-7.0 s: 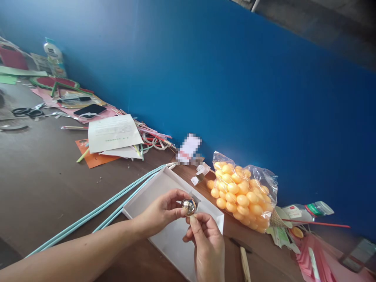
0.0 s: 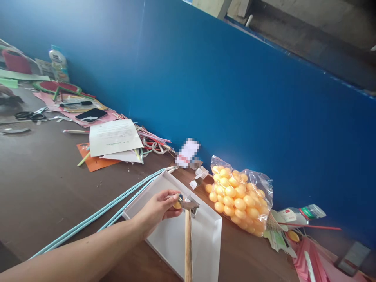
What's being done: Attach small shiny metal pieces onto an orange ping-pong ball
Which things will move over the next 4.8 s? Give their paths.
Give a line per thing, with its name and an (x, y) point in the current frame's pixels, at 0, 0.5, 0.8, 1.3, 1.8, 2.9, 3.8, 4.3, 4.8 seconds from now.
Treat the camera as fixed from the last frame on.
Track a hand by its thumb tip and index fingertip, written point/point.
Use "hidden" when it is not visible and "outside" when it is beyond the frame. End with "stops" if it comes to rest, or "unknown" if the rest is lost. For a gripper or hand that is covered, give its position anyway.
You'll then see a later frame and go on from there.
orange ping-pong ball studded with shiny metal pieces: (177, 202) (179, 202) (179, 204) (179, 202) (179, 203) (181, 203) (182, 205) (182, 205) (185, 206)
small metal tack: hidden (192, 234) (192, 234) (191, 222) (190, 210) (185, 212) (179, 213) (189, 211) (190, 211)
left hand: (181, 194)/(181, 195) (180, 195)/(181, 194) (181, 197)/(182, 197) (182, 195)/(181, 195) (182, 196)/(183, 196) (180, 195)/(182, 196) (180, 198)/(184, 199) (180, 196)/(188, 198) (183, 200)/(189, 200)

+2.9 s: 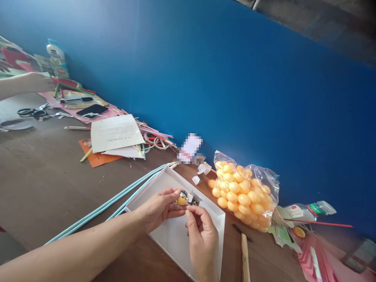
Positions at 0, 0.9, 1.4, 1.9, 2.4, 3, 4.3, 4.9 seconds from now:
orange ping-pong ball studded with shiny metal pieces: (182, 198) (183, 200) (184, 200) (187, 202) (189, 203) stops
small metal tack: (187, 208) (181, 209) (191, 207) (191, 207) (193, 207) stops
left hand: (181, 191)/(184, 191) (181, 193)/(186, 195) (182, 192)/(189, 193) (184, 195)/(190, 196) (186, 199)/(192, 195) stops
right hand: (191, 213)/(188, 210) (184, 215)/(182, 213) (195, 211)/(192, 212) (195, 210)/(194, 212) (196, 210)/(195, 212) stops

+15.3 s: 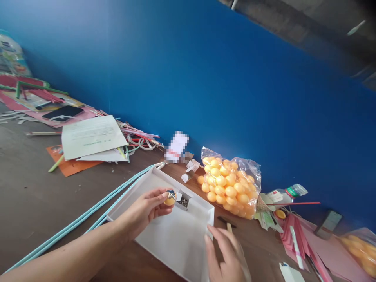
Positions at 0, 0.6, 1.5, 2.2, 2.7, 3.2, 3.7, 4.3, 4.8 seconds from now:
small metal tack: hidden hidden hidden hidden hidden (184, 200) (185, 202) (176, 206) (178, 204)
right hand: (205, 230)/(203, 220) (187, 199)/(186, 203) (188, 202)/(184, 206) (186, 201)/(183, 204) (184, 201)/(181, 205) (187, 201)/(185, 203) (185, 202)/(187, 203) (181, 207)/(181, 209) (180, 206)/(180, 207)

